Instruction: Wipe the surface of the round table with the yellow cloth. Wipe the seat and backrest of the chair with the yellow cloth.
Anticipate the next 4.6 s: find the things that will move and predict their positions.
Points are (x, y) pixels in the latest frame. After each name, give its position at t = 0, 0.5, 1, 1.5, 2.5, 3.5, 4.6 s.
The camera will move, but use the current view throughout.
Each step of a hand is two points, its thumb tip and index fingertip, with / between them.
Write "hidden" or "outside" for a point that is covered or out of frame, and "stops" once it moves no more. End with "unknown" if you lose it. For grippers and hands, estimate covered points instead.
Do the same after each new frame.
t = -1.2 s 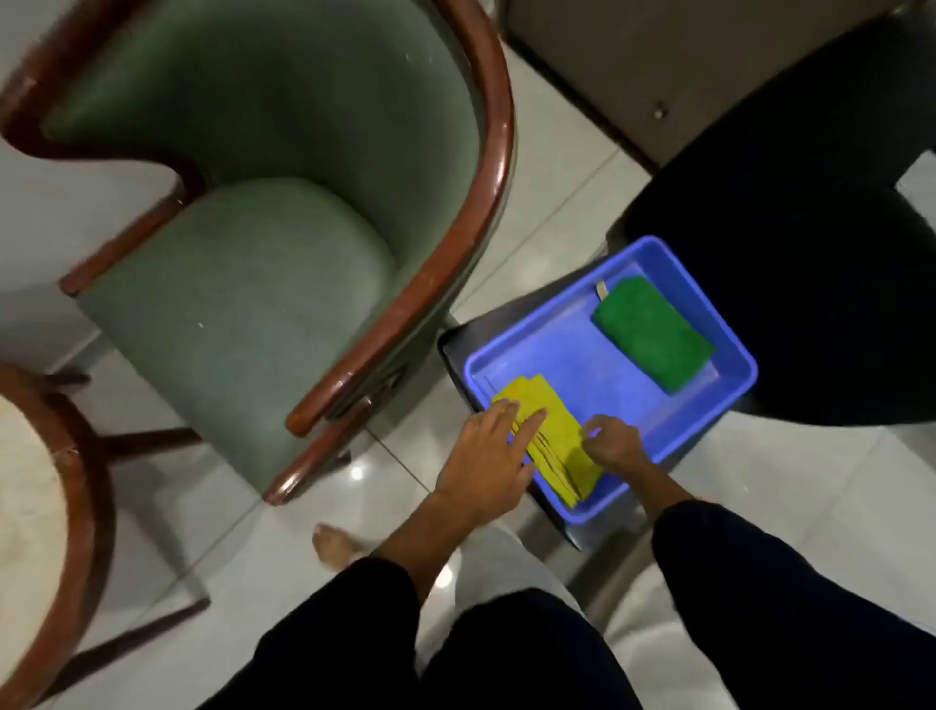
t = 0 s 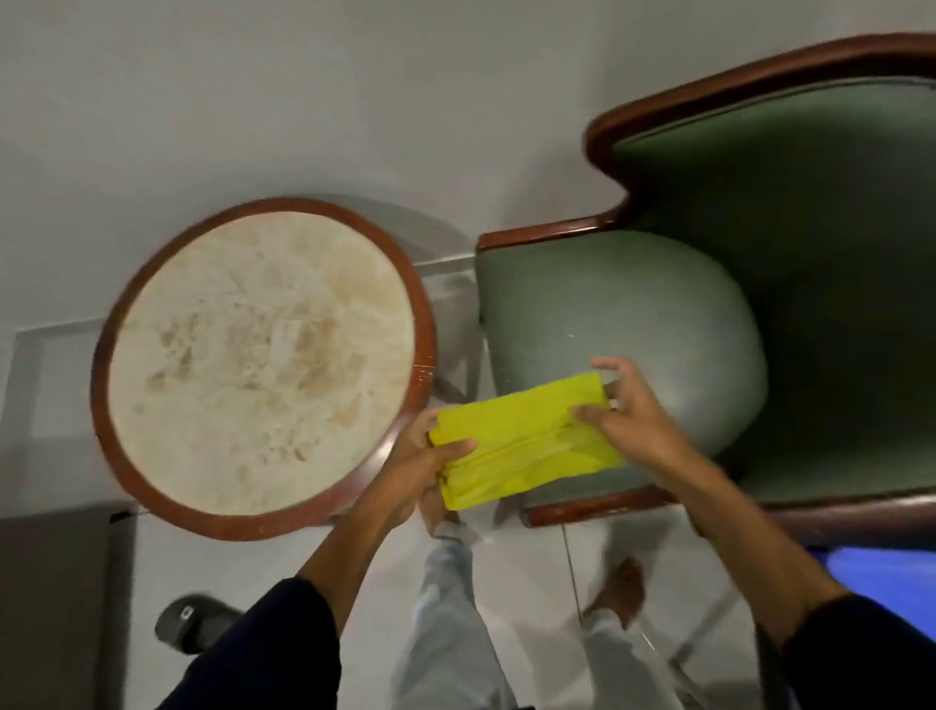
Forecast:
yellow cloth: (526, 441) (385, 388) (340, 344) (397, 296) (528, 370) (636, 368) (567, 394)
left hand: (478, 447)/(467, 416) (306, 353)/(291, 332) (281, 347)/(269, 327) (287, 348)/(270, 328) (496, 379)/(495, 376) (453, 327)/(441, 307) (457, 325)/(448, 311)
right hand: (571, 412)/(584, 369) (375, 352)/(429, 348) (310, 341)/(319, 307) (361, 302)/(374, 268) (574, 364)/(591, 348) (597, 344)/(639, 337) (535, 391)/(560, 369)

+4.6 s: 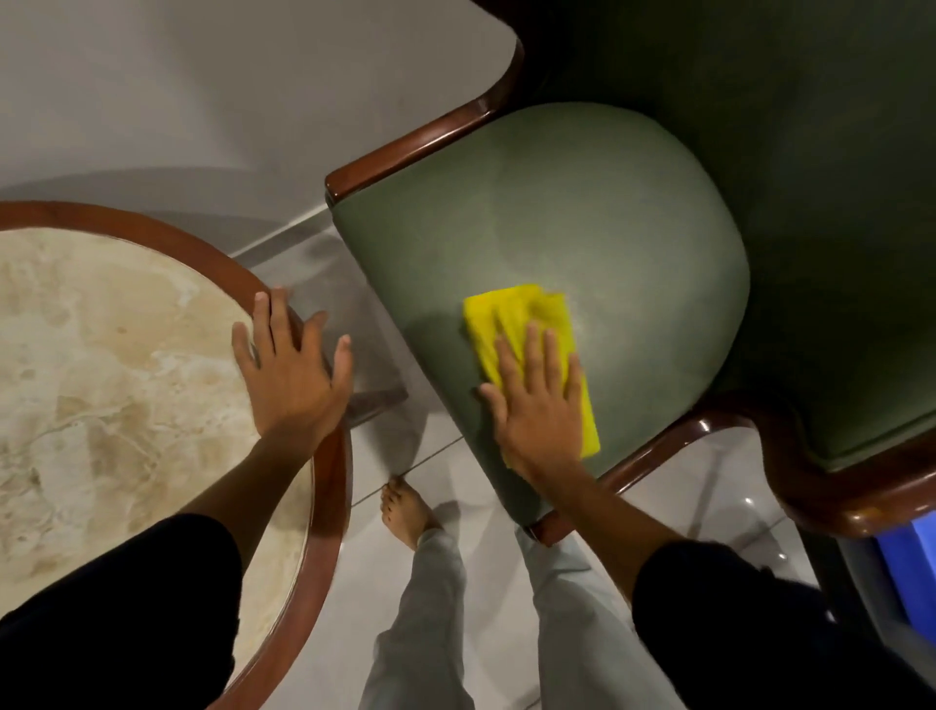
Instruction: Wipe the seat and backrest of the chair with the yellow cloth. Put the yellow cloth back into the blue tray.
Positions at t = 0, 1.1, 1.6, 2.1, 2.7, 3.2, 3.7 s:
yellow cloth: (531, 370) outside outside outside outside outside outside
left hand: (342, 335)/(319, 315) outside outside outside (768, 72)/outside outside unknown
right hand: (488, 384)/(508, 338) outside outside outside outside outside outside

